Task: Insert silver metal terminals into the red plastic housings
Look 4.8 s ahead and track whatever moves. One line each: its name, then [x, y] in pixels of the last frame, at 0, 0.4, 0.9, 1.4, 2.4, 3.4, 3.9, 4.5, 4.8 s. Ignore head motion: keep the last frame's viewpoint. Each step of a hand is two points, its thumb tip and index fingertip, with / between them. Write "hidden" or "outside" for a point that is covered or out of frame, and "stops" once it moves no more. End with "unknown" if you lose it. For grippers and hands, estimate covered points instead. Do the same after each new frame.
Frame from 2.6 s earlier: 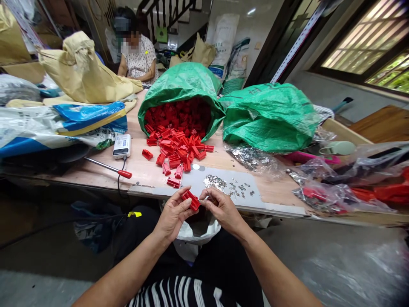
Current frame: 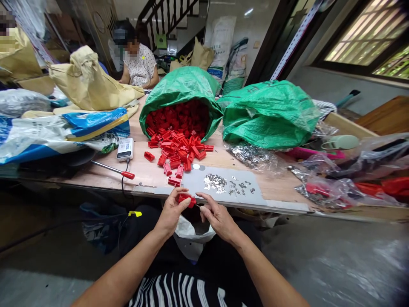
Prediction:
red plastic housing: [187, 200] [192, 207] [195, 213] hidden hidden hidden hidden hidden hidden
red plastic housing: [174, 182] [174, 182] [174, 182] [174, 182] [181, 189] [196, 204] [195, 203] [199, 206] [198, 212]
small yellow-handled metal tool: [200, 203] hidden hidden hidden hidden hidden hidden [216, 199] [213, 203]
left hand: [190, 199]/[188, 192] [189, 199]/[192, 199] [195, 206]/[193, 209] [192, 203]/[192, 199] [181, 183]/[180, 179] [194, 202]/[194, 193] [198, 208]/[193, 194] [202, 211]/[200, 196] [197, 204]/[206, 199]
right hand: [201, 207]/[196, 197] [201, 211]/[193, 200] [207, 206]/[199, 205] [225, 194]/[221, 191] [222, 188]/[221, 189] [245, 193]/[243, 193] [240, 190]/[238, 190] [211, 202]/[211, 203] [209, 204]/[205, 203]

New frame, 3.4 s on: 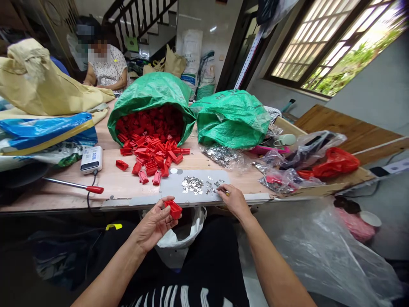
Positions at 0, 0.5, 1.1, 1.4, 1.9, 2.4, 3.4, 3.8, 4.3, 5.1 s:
red plastic housing: [173, 209] [172, 208] [176, 210] [176, 216] [176, 219] [175, 218] [179, 217] [180, 220] [174, 212] [171, 207]
small yellow-handled metal tool: hidden hidden [192, 201] [189, 205] hidden hidden [193, 207] [193, 213] [196, 206] [191, 203]
left hand: [171, 207]/[172, 198] [175, 212]/[170, 199] [180, 215]/[178, 199] [173, 208]/[183, 202] [175, 211]/[185, 212] [173, 211]/[182, 199] [185, 225]/[185, 207] [184, 228]/[185, 214] [176, 217]/[176, 205] [170, 210]/[169, 192]
right hand: [220, 190]/[218, 190] [215, 188]/[214, 188] [188, 204]/[188, 205] [185, 207]/[182, 206] [184, 212]/[179, 213] [187, 208]/[184, 208] [184, 213]/[191, 211] [186, 219]/[188, 213] [191, 212]/[190, 208] [203, 190]/[201, 189]

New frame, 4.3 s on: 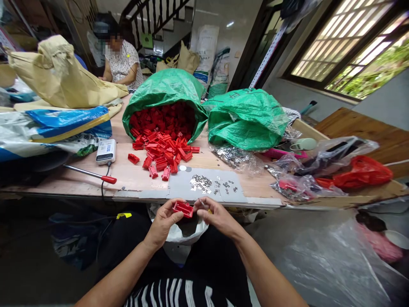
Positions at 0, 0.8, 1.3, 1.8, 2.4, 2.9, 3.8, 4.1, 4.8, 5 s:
red plastic housing: [183, 209] [180, 203] [181, 204] [182, 205] [178, 195] [177, 193] [178, 193] [171, 198] [176, 205] [177, 206]
small yellow-handled metal tool: [204, 205] [200, 202] [197, 199] [193, 200] [189, 200] [186, 199] [184, 200] [183, 200] [187, 205] [188, 205]
left hand: [184, 213]/[184, 202] [179, 206]/[178, 188] [179, 203]/[179, 187] [181, 204]/[182, 189] [182, 201]/[183, 189] [183, 199]/[184, 185] [181, 199]/[184, 189] [179, 203]/[177, 194] [174, 198]/[176, 198] [175, 198]/[177, 199]
right hand: [199, 210]/[198, 206] [212, 189]/[209, 189] [191, 201]/[192, 204] [191, 209]/[190, 208] [192, 202]/[187, 196] [189, 200]/[185, 198] [187, 198]/[184, 198] [187, 201]/[184, 199] [184, 208]/[180, 200] [185, 210]/[181, 202]

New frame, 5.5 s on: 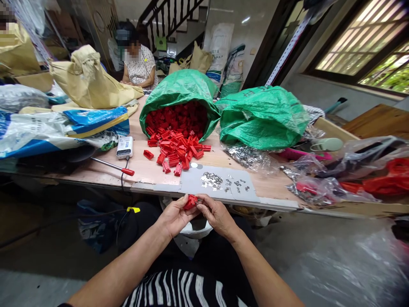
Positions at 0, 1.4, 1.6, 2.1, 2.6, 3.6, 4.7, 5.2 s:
red plastic housing: [190, 202] [195, 211] [198, 213] hidden hidden hidden hidden hidden
red plastic housing: [178, 170] [178, 170] [178, 170] [178, 170] [177, 171] [184, 197] [199, 207] [198, 207]
small yellow-handled metal tool: [200, 201] hidden hidden hidden hidden hidden hidden [226, 200]
left hand: [188, 195]/[192, 196] [194, 205]/[194, 205] [194, 209]/[193, 206] [195, 208]/[195, 206] [189, 207]/[188, 206] [181, 193]/[188, 193] [202, 211]/[200, 199] [204, 213]/[201, 200]
right hand: [199, 206]/[194, 198] [205, 202]/[199, 199] [210, 201]/[204, 198] [207, 193]/[204, 189] [176, 176]/[176, 169] [186, 199]/[189, 198] [230, 189]/[227, 188] [218, 198]/[218, 199]

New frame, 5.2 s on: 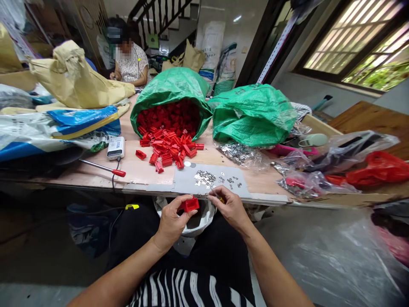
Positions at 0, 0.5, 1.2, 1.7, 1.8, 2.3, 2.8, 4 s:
small yellow-handled metal tool: [218, 197] [203, 204] [203, 204] [204, 202] [204, 202] [204, 204] [205, 201] [210, 197]
right hand: [210, 196]/[210, 196] [198, 205]/[195, 206] [197, 203]/[197, 206] [198, 202]/[200, 207] [198, 203]/[200, 207] [197, 204]/[199, 207] [195, 205]/[200, 205] [205, 200]/[205, 202]

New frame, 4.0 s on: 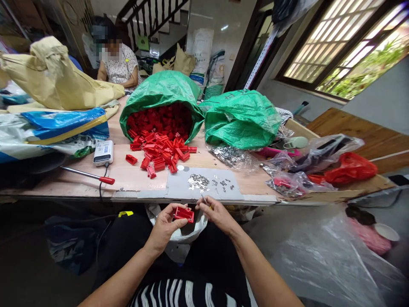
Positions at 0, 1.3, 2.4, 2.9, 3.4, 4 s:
red plastic housing: [184, 215] [180, 212] [180, 207] [179, 205] [180, 207] [175, 192]
small yellow-handled metal tool: [204, 201] hidden [193, 201] [194, 200] [194, 202] [187, 198]
left hand: [188, 219]/[186, 209] [185, 215]/[182, 206] [183, 213]/[184, 200] [182, 209]/[179, 193] [183, 211]/[180, 196] [179, 198]/[179, 188]
right hand: [199, 205]/[199, 206] [204, 190]/[201, 190] [186, 206]/[189, 204] [187, 202]/[191, 205] [186, 206]/[191, 207] [190, 195]/[186, 193]

